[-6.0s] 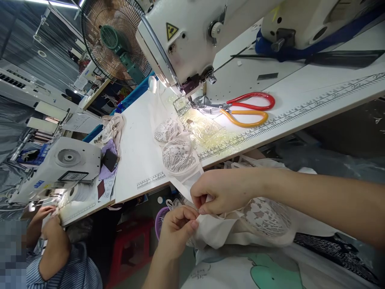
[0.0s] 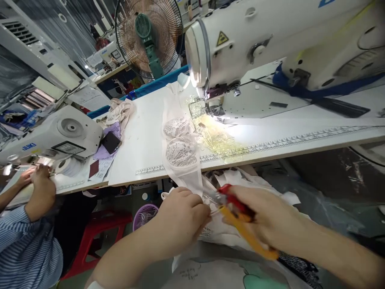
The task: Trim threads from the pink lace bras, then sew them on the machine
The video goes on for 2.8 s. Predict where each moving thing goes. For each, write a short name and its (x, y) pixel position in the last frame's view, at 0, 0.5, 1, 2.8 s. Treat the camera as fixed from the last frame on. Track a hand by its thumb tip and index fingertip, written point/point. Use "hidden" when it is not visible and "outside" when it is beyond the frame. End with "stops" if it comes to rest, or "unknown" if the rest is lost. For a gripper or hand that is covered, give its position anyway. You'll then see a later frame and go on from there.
pink lace bra: (217, 230) (203, 218) (206, 231) (204, 225)
left hand: (210, 214)/(207, 219) (169, 201)/(181, 195) (200, 197)/(188, 167) (211, 189)/(204, 192)

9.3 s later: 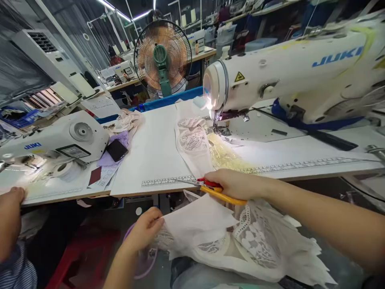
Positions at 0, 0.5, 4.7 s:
red and orange handled scissors: (211, 189) (205, 192) (261, 234)
pink lace bra: (232, 237) (237, 234) (227, 246)
left hand: (166, 219)/(167, 225) (196, 205)/(195, 209) (195, 227)/(200, 227)
right hand: (216, 196)/(219, 193) (208, 199)/(213, 192) (249, 235)/(266, 234)

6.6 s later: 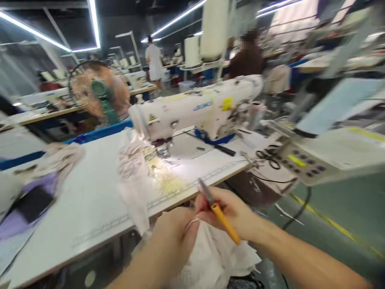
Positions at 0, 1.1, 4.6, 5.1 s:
red and orange handled scissors: (217, 210) (211, 232) (191, 235) (161, 268)
pink lace bra: (211, 257) (183, 270) (151, 248) (135, 171)
left hand: (198, 221)/(198, 231) (189, 221)/(182, 229) unknown
right hand: (197, 217)/(200, 213) (215, 255)/(216, 245) (175, 243)/(167, 228) (175, 272)/(170, 274)

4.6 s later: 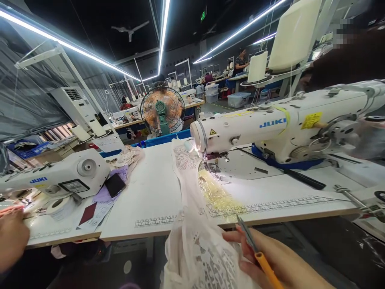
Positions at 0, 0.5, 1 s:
red and orange handled scissors: (260, 257) (224, 272) hidden
pink lace bra: (202, 253) (191, 174) (195, 187)
right hand: (239, 255)/(226, 238) (241, 285)/(235, 283) unknown

